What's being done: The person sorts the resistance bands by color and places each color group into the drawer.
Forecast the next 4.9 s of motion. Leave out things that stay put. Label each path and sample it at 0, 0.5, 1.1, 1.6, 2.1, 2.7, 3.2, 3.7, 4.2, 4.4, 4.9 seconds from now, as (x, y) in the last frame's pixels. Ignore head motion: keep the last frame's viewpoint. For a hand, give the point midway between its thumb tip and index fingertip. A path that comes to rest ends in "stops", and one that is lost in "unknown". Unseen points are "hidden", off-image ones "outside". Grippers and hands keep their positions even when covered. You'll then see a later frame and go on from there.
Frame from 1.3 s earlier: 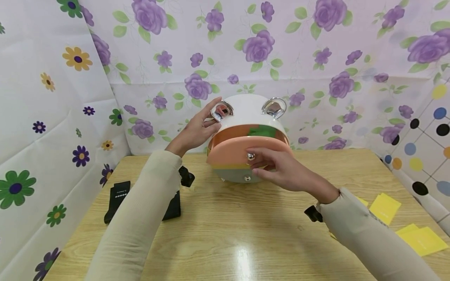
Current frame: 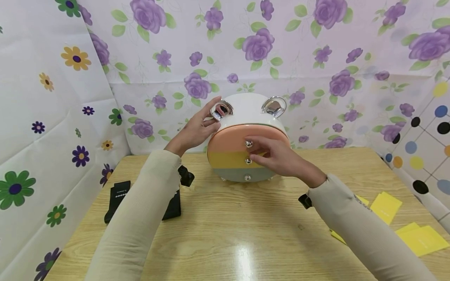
yellow drawer: (247, 161) (247, 161) (247, 161) (247, 161) (248, 159) (248, 160) (248, 162) (249, 165) (249, 168) (250, 170) (250, 174)
right hand: (244, 149) (244, 146) (244, 155) (247, 165) (243, 165) (244, 165) (244, 167) (244, 170) (245, 177) (245, 181) (245, 188)

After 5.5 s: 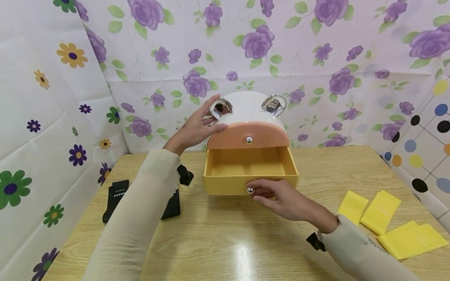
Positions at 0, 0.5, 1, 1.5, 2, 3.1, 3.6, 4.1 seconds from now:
yellow resistance band: (351, 210) (351, 210) (351, 210) (351, 210) (351, 210) (348, 217) (344, 215) (339, 207)
right hand: (245, 190) (271, 199) (301, 190) (325, 183) (343, 187) (339, 192) (333, 190) (329, 180)

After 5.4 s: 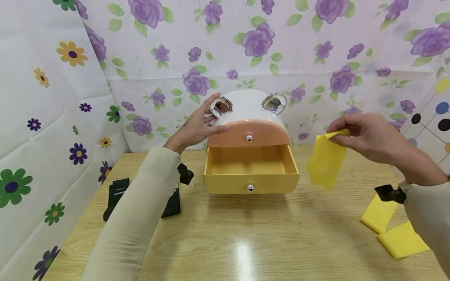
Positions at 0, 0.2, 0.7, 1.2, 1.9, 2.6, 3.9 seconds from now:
yellow resistance band: (327, 158) (324, 151) (304, 135) (280, 148) (274, 161) (269, 162) (269, 162)
right hand: (326, 138) (322, 128) (302, 112) (278, 129) (269, 152) (292, 152) (353, 171)

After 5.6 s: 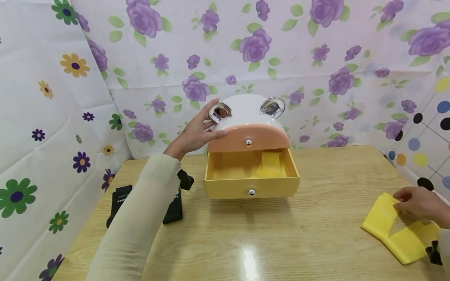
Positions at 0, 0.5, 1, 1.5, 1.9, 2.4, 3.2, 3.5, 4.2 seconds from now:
yellow resistance band: hidden hidden (375, 210) (366, 204) (355, 196) (343, 184) (330, 170) (325, 166) (315, 138)

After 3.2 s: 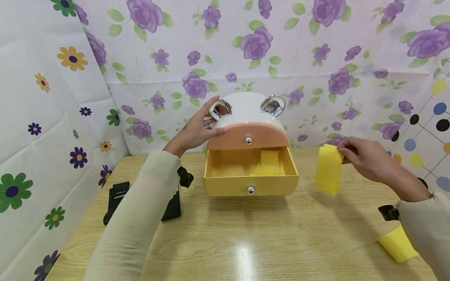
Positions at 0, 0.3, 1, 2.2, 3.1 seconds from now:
yellow resistance band: (329, 169) (324, 164) (315, 137) (268, 158) (260, 162)
right hand: (331, 152) (328, 143) (323, 114) (271, 142) (281, 152)

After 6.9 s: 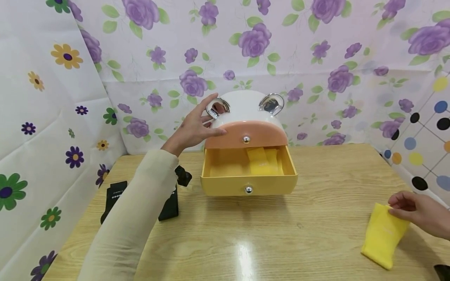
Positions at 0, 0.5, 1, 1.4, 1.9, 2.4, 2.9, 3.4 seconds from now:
yellow resistance band: (385, 235) (367, 213) (349, 194) (330, 168) (316, 143) (294, 136) (266, 155) (256, 164)
right hand: (382, 204) (359, 190) (349, 174) (334, 150) (315, 122) (292, 114) (264, 138) (253, 155)

